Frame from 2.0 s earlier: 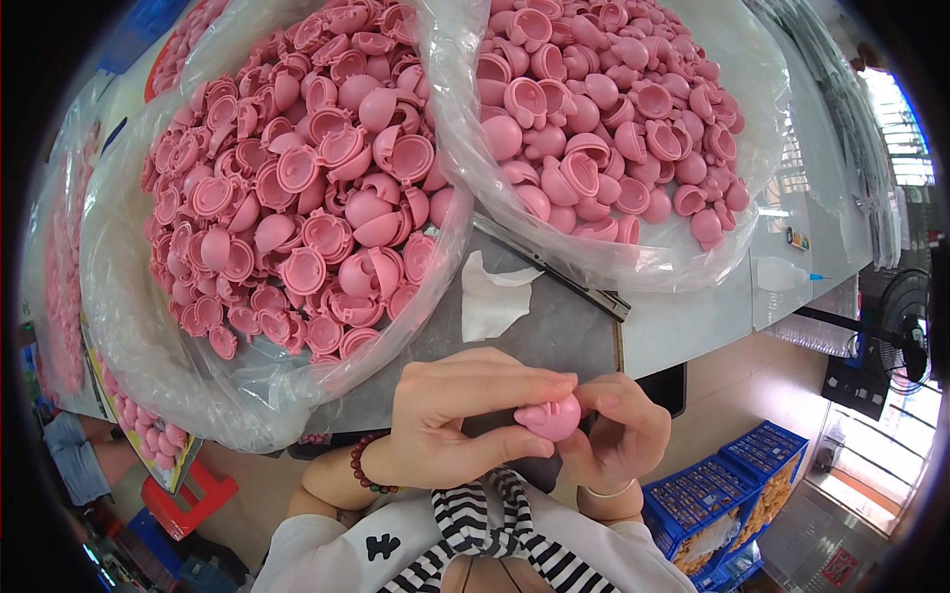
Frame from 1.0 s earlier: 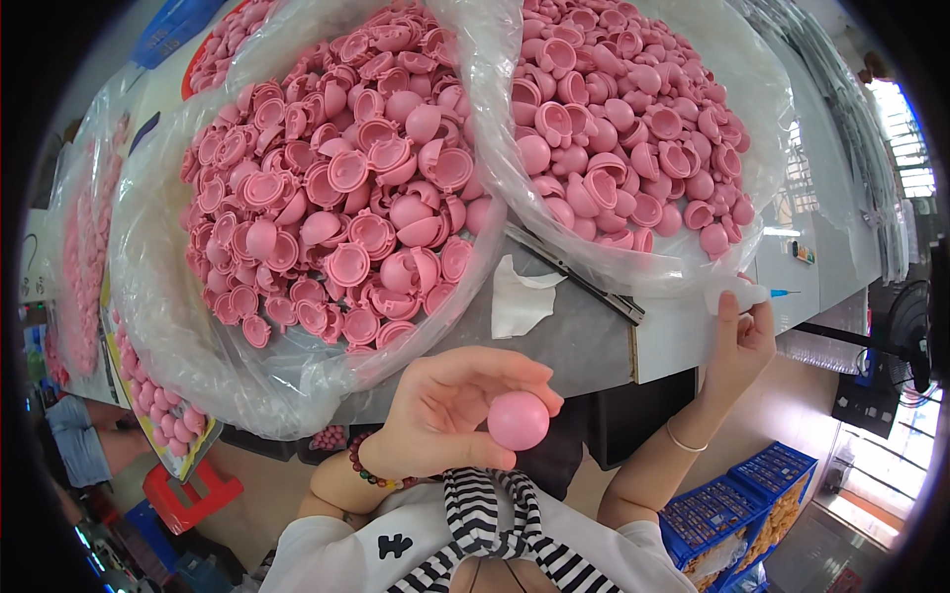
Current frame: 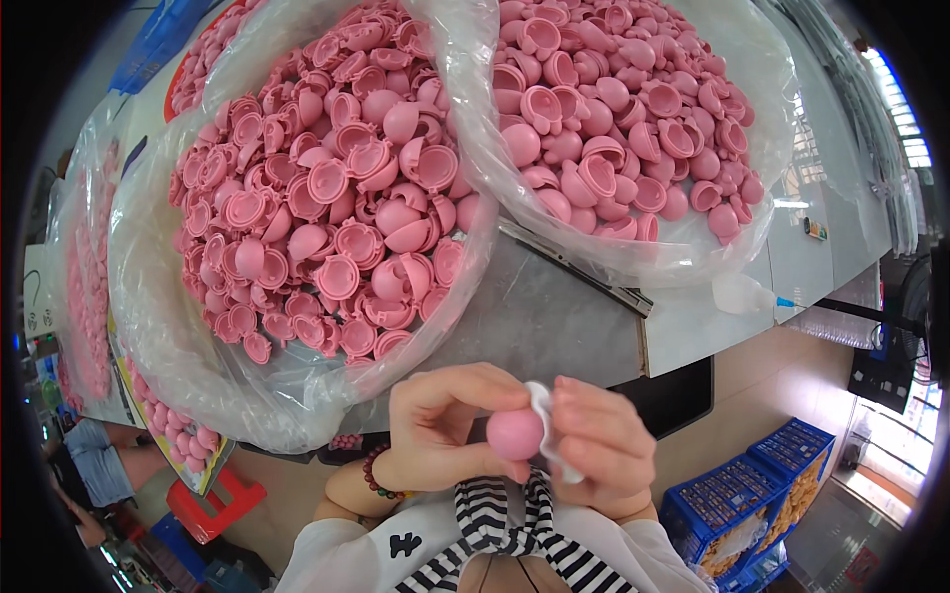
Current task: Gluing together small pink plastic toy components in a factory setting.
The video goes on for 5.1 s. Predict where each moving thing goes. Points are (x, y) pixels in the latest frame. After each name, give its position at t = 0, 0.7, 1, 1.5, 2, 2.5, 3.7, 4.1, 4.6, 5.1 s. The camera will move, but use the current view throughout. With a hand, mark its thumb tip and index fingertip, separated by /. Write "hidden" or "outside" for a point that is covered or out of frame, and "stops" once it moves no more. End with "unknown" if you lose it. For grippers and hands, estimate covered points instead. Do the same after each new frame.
round pink plastic toy: (515, 433) (551, 469) (538, 440) hidden hidden hidden hidden hidden hidden hidden
white wiping tissue: (546, 425) (595, 443) (522, 290) (511, 276) stops
glue bottle with blue tip: (744, 295) (744, 295) (744, 295) (744, 295) (742, 294) (658, 435) (755, 394) (761, 392) (657, 393) (683, 396)
pink rimmed half shell: hidden hidden hidden hidden (316, 330) (528, 411) hidden hidden (546, 377) (525, 398)
left hand: (524, 478)/(521, 401) (536, 504)/(560, 452) (542, 476)/(545, 417) (156, 388)/(142, 368) (332, 350)/(308, 312) (522, 448)/(538, 429) (577, 461)/(603, 434) (540, 464)/(559, 446) (555, 402)/(578, 317) (552, 425)/(563, 379)
right hand: (544, 452)/(545, 442) (630, 430)/(584, 436) (538, 351)/(527, 299) (781, 335)/(806, 332) (756, 300)/(761, 271) (673, 455)/(624, 404) (769, 421)/(772, 340) (772, 422)/(772, 347) (641, 423)/(627, 323) (680, 428)/(666, 342)

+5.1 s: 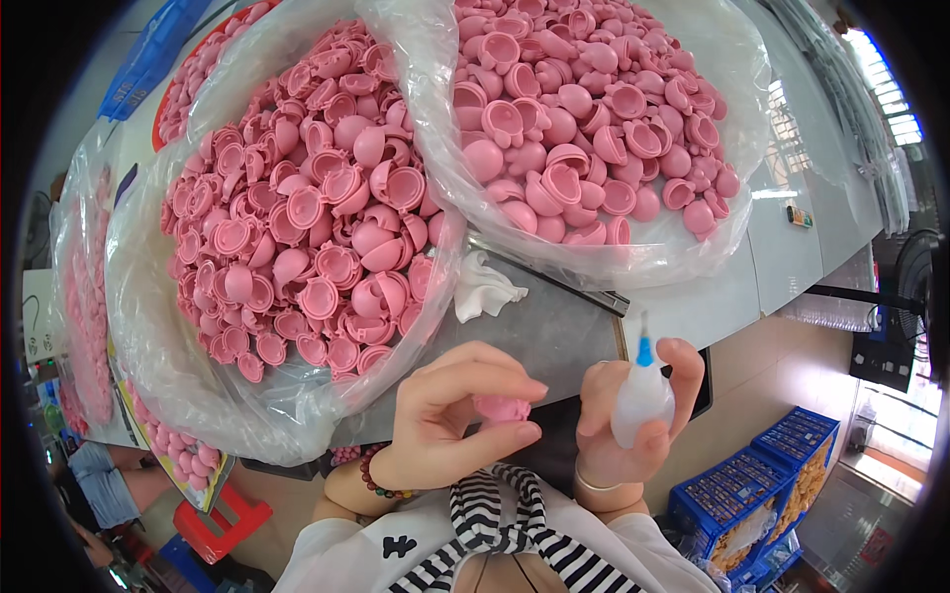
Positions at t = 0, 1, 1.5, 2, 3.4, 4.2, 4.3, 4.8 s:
glue bottle with blue tip: (643, 402) (645, 469) (645, 458) (734, 424) (781, 258) (781, 258) (781, 258) (790, 265)
pink rimmed half shell: (502, 408) (533, 396) (530, 403) (532, 396) (537, 405) (542, 415) (537, 419) (500, 426)
pink half shell with ears: (698, 218) (698, 218) (698, 218) (698, 218) (553, 407) (553, 419) (547, 423) (502, 429)
left hand: (531, 432)/(537, 387) (510, 429)/(527, 357) (508, 436)/(521, 366) (502, 429)/(525, 350) (527, 422)/(533, 368) (551, 453)/(554, 382) (549, 463)/(551, 391) (450, 445)/(525, 408)
right hand: (657, 431)/(641, 345) (625, 547)/(622, 423) (636, 548)/(638, 409) (730, 480)/(767, 389) (550, 413)/(557, 386) (550, 430)/(562, 432) (581, 417)/(598, 424) (787, 263)/(804, 263)

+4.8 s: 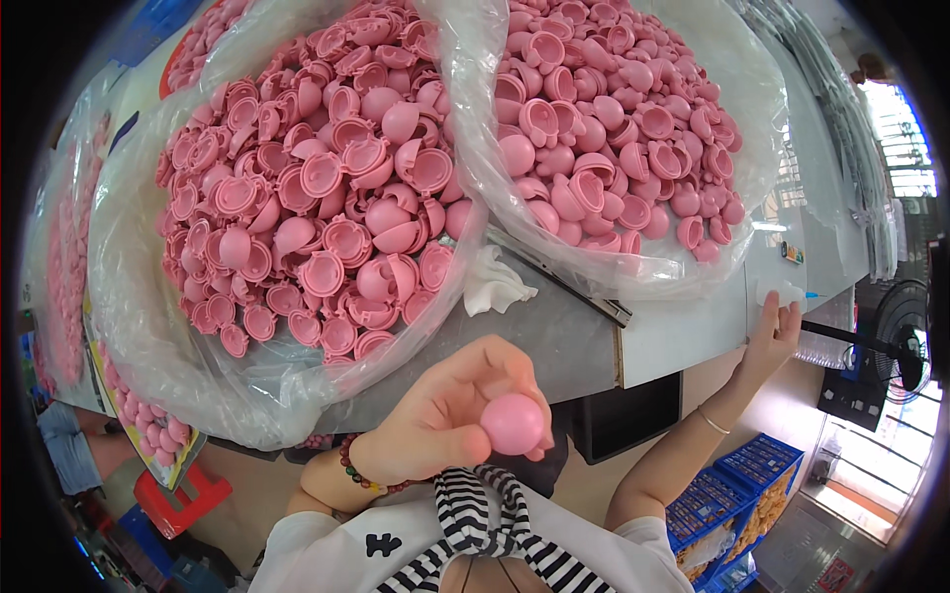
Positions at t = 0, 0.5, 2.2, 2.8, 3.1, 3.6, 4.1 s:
white wiping tissue: (494, 283) (494, 283) (494, 283) (494, 283) (496, 311) (507, 270) (507, 270)
glue bottle with blue tip: (778, 295) (705, 366) (566, 362) (530, 344) (557, 368) (519, 377) (621, 385)
pink rimmed half shell: (512, 424) (491, 462) (153, 468) hidden hidden hidden hidden
pink half shell with ears: (514, 427) (487, 481) (158, 468) hidden hidden hidden hidden
left hand: (468, 442)/(532, 407) (491, 520)/(506, 437) (192, 483)/(171, 454) (119, 388)/(101, 369) (509, 424)/(509, 350) (250, 270)/(236, 197) (235, 285)/(225, 266)
right hand: (775, 293)/(790, 295) (695, 369)/(696, 330) (547, 356)/(552, 312) (530, 346)/(547, 315) (550, 373)/(548, 335) (518, 388)/(507, 343) (594, 398)/(586, 353)

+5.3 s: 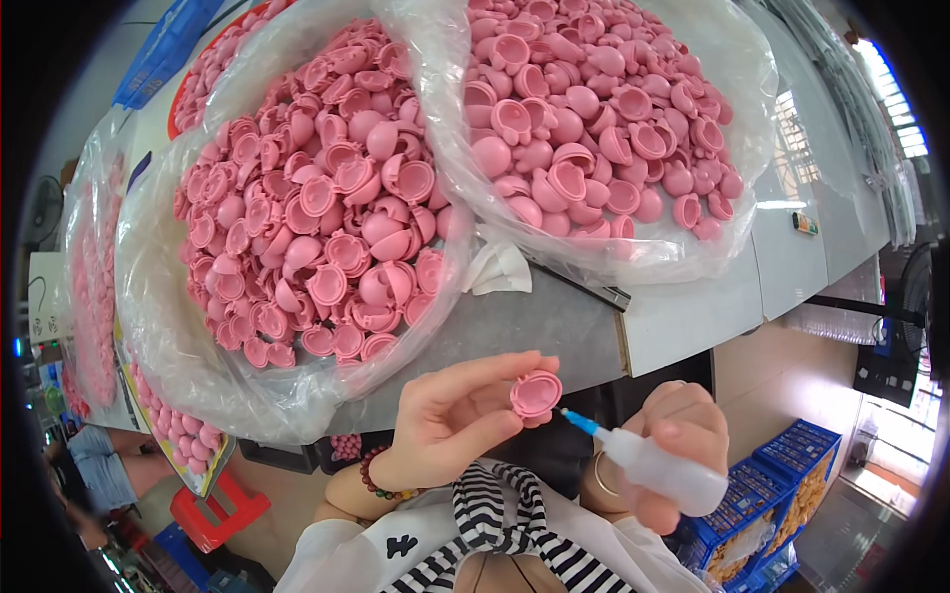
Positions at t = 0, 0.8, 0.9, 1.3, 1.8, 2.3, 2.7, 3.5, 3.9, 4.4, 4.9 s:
glue bottle with blue tip: (663, 470) (639, 456) (632, 455) (654, 449) (793, 281) (778, 262) stops
pink rimmed half shell: (536, 393) (539, 394) (536, 393) (527, 387) (526, 386) (534, 404) (499, 384) (539, 392) (532, 396) (531, 394) (527, 405)
pink half shell with ears: (687, 211) (687, 211) (687, 211) (687, 211) (687, 211) (687, 211) (536, 349) (555, 395) (538, 393) (533, 388) (526, 404)
left hand: (514, 421)/(534, 351) (518, 429)/(528, 359) (523, 429)/(520, 355) (510, 423)/(514, 361) (500, 404)/(516, 340) (510, 438)/(519, 371) (480, 420)/(485, 344) (523, 417)/(522, 352) (527, 420)/(525, 365) (521, 422)/(525, 364) (539, 447)/(540, 376)
right hand: (647, 548)/(656, 424) (631, 534)/(628, 408) (624, 531)/(623, 407) (628, 498)/(634, 402) (790, 286)/(812, 278) (686, 228)/(698, 202) (566, 368)/(561, 335) (564, 399)/(580, 367) (544, 401)/(555, 371) (551, 396)/(552, 374) (535, 429)/(542, 414)

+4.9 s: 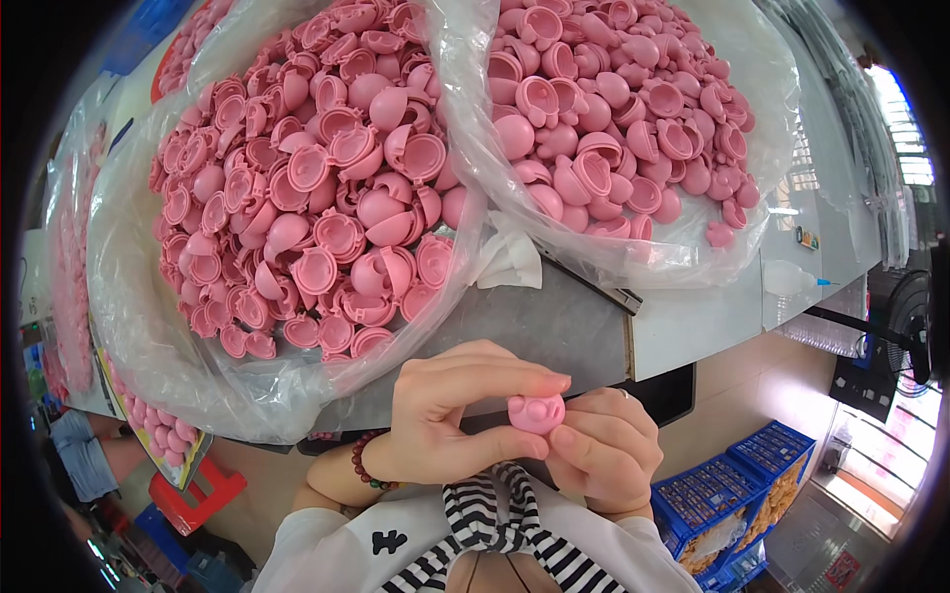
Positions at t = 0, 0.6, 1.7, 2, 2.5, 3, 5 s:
white wiping tissue: (508, 259) (508, 259) (529, 354) (534, 440) (533, 410) (585, 326) (507, 284)
pink rimmed half shell: (534, 411) (485, 419) (459, 412) (498, 431) (507, 429) (536, 451) hidden
pink half shell with ears: (540, 415) (483, 422) (455, 418) (497, 436) (508, 432) (536, 454) hidden
left hand: (546, 456)/(551, 382) (446, 492)/(525, 374) (423, 458)/(473, 379) (478, 493)/(512, 391) (522, 493)/(533, 413) (526, 521)/(550, 435) (268, 265)/(248, 170)
right hand: (539, 434)/(552, 423) (734, 388)/(744, 382) (551, 373)/(550, 351) (535, 470)/(529, 469) (533, 470)/(516, 453) (582, 350)/(585, 324) (793, 590)/(802, 581)

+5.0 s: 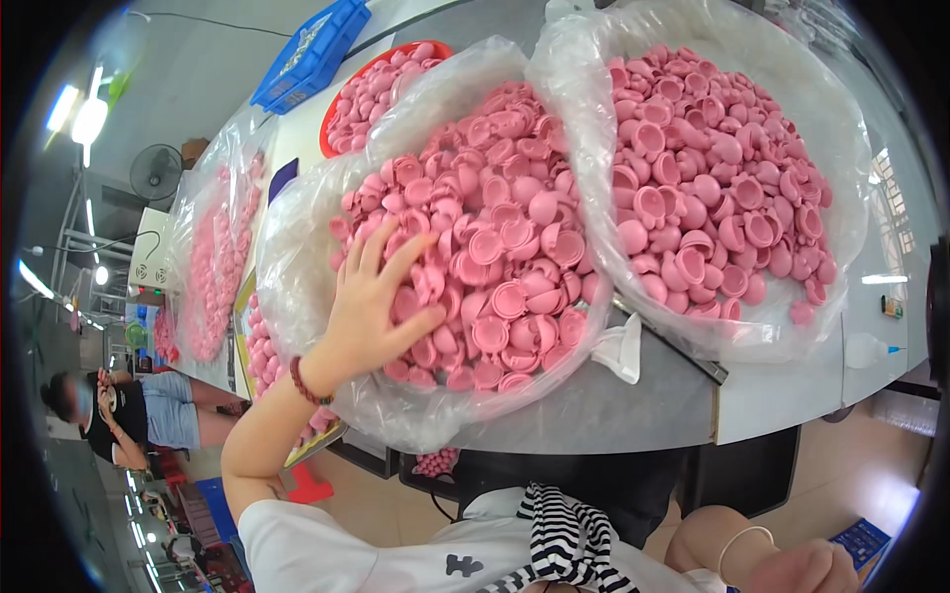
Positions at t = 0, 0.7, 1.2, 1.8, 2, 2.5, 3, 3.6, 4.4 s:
heap of pink eared shells: (710, 185) (710, 185) (729, 190) (756, 201) (775, 206) (744, 204) (706, 201) (775, 220) (713, 219)
left hand: (438, 309)/(430, 234) (567, 110)/(573, 81) (731, 154)/(727, 113) (752, 262)/(794, 226) (741, 234)/(762, 153) (725, 222)/(703, 137) (661, 87)/(635, 69) (767, 226)/(772, 194) (745, 86)/(713, 71)

